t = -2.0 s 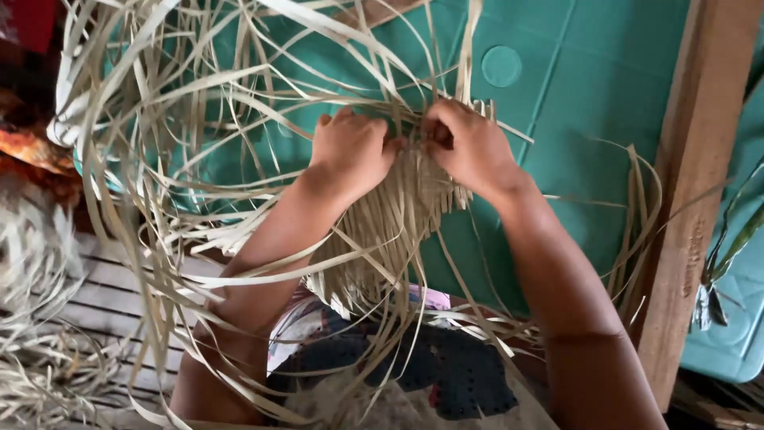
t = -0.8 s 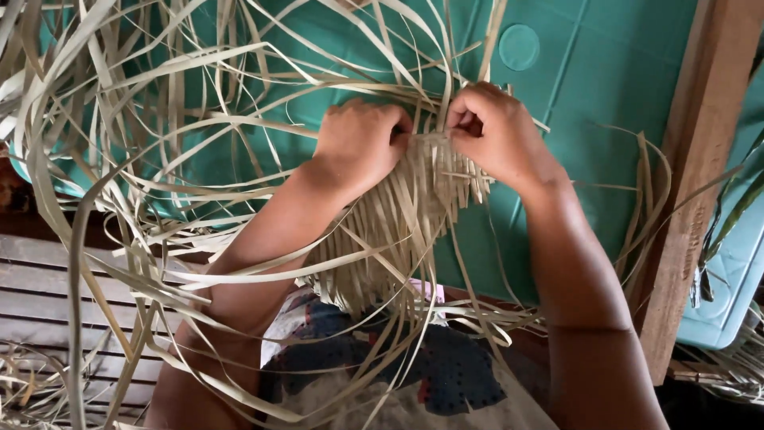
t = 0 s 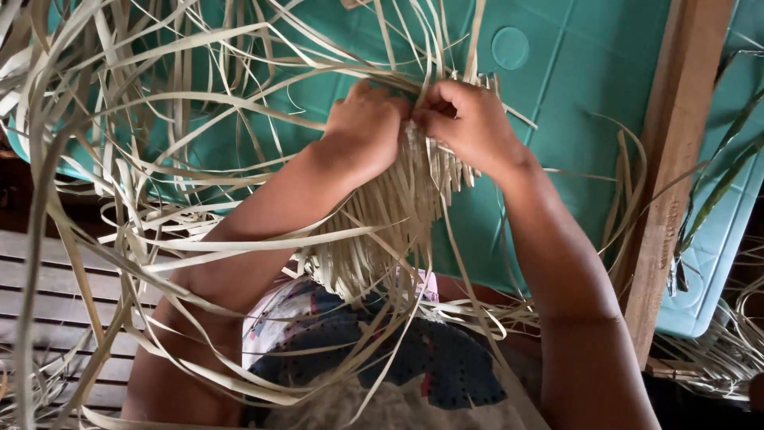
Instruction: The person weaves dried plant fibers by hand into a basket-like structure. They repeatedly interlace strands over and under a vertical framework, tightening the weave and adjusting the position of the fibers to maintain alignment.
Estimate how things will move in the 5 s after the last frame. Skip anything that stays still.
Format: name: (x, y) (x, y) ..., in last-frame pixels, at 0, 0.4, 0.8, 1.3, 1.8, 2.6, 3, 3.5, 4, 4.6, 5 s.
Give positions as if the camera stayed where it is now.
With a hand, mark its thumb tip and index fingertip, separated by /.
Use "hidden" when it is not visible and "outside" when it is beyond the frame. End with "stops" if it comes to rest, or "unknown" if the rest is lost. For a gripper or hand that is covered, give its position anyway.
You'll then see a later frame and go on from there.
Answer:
left hand: (407, 127)/(402, 127) (387, 124)/(395, 115) (400, 129)/(391, 129) (402, 117)/(397, 119) (397, 114)/(397, 114) (408, 132)/(408, 116) (407, 121)/(405, 120) (426, 121)/(404, 134) (414, 115)/(399, 126) (421, 126)/(410, 129) (418, 116)/(410, 129)
right hand: (417, 116)/(425, 113) (425, 135)/(419, 133) (437, 145)/(425, 133) (432, 140)/(419, 135) (430, 109)/(417, 105) (436, 97)/(436, 102) (429, 108)/(423, 105) (427, 118)/(436, 123) (413, 159)/(415, 166) (438, 152)/(450, 150) (448, 136)/(449, 135)

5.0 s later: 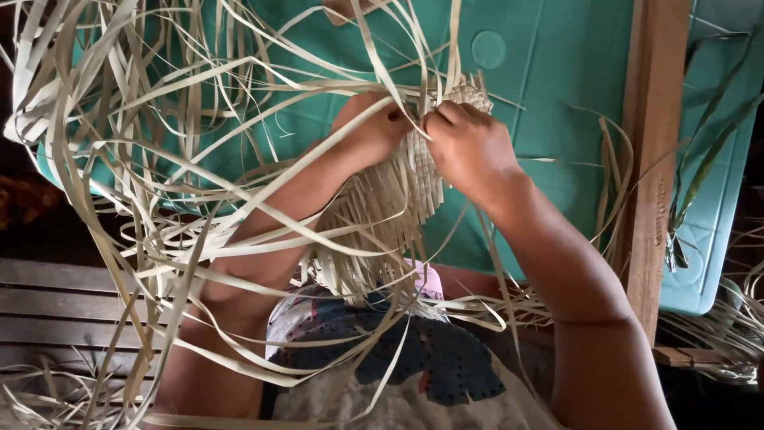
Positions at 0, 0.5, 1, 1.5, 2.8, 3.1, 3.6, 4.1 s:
left hand: (407, 116)/(400, 129) (406, 125)/(393, 133) (408, 120)/(390, 136) (414, 117)/(409, 128) (426, 116)/(415, 122) (428, 129)/(423, 123) (419, 123)/(409, 126) (426, 120)/(429, 128)
right hand: (437, 133)/(437, 132) (418, 100)/(421, 101) (436, 90)/(431, 91) (425, 161)/(435, 141) (439, 112)/(436, 106) (487, 85)/(479, 78) (447, 106)/(476, 121) (449, 122)/(436, 113)

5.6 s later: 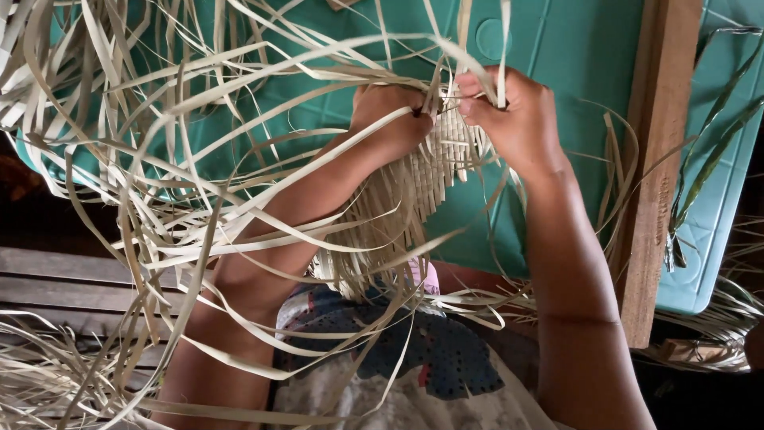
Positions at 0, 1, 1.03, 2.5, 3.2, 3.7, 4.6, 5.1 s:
left hand: (424, 117)/(416, 127) (425, 118)/(424, 109) (425, 118)/(425, 109) (421, 123)/(420, 112) (434, 115)/(411, 95) (431, 114)/(420, 77) (427, 98)/(408, 79) (440, 114)/(422, 74)
right hand: (463, 104)/(462, 86) (456, 110)/(459, 90) (456, 111)/(458, 90) (444, 99)/(456, 83) (437, 144)/(445, 106) (487, 226)/(459, 218) (392, 124)/(386, 115) (474, 69)/(457, 76)

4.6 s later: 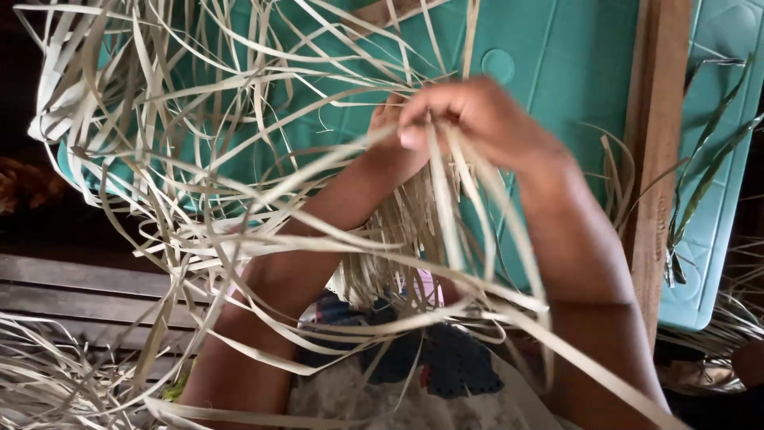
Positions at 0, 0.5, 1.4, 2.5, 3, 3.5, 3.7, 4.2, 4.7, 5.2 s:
left hand: (433, 118)/(415, 101) (445, 132)/(429, 96) (438, 132)/(438, 107) (439, 132)/(424, 107) (437, 135)/(417, 136) (418, 145)/(444, 124) (407, 158)/(440, 130) (419, 156)/(442, 135) (432, 147)/(440, 144) (430, 148)/(440, 145)
right hand: (404, 137)/(399, 129) (479, 90)/(462, 96) (534, 234)/(526, 195) unknown

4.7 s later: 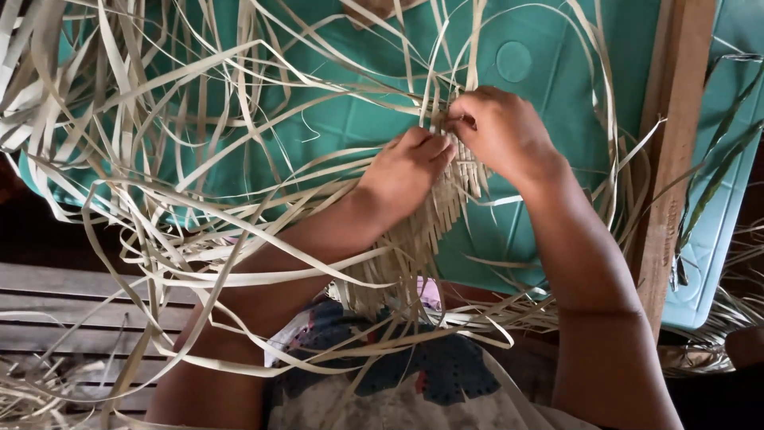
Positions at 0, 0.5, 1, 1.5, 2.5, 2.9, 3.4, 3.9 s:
left hand: (441, 153)/(449, 150) (439, 154)/(450, 151) (438, 153)/(450, 150) (440, 150)/(443, 151) (435, 150)/(450, 150) (434, 156)/(450, 156) (436, 151)/(454, 150) (433, 150)/(454, 132)
right hand: (455, 123)/(454, 116) (456, 133)/(456, 125) (460, 135)/(459, 122) (467, 127)/(461, 119) (461, 129)/(457, 124) (458, 130)/(458, 127) (471, 138)/(466, 132) (464, 138)/(464, 126)

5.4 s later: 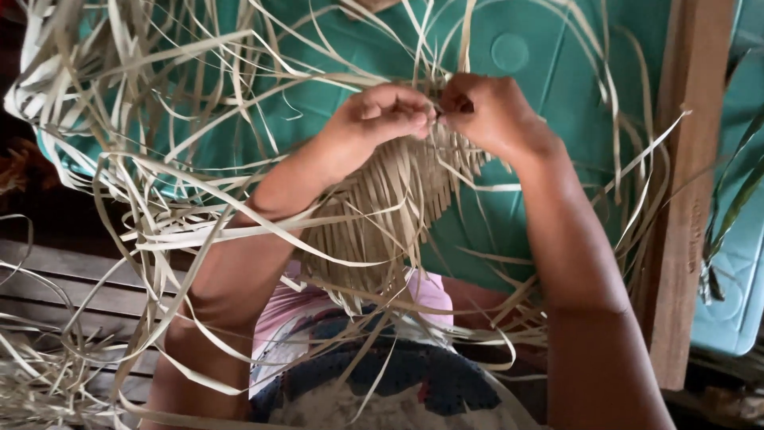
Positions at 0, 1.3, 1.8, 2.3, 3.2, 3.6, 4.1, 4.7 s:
left hand: (422, 124)/(432, 113) (251, 52)/(393, 41) (438, 129)/(447, 112) (442, 121)/(438, 102) (443, 102)/(448, 106) (405, 81)/(411, 64) (401, 44)/outside (380, 49)/(407, 60)
right hand: (452, 108)/(445, 109) (455, 110)/(445, 108) (463, 107)/(448, 107) (463, 107)/(450, 106) (443, 117)/(446, 104) (445, 119)/(447, 105) (431, 123)/(447, 109) (455, 117)/(445, 115)

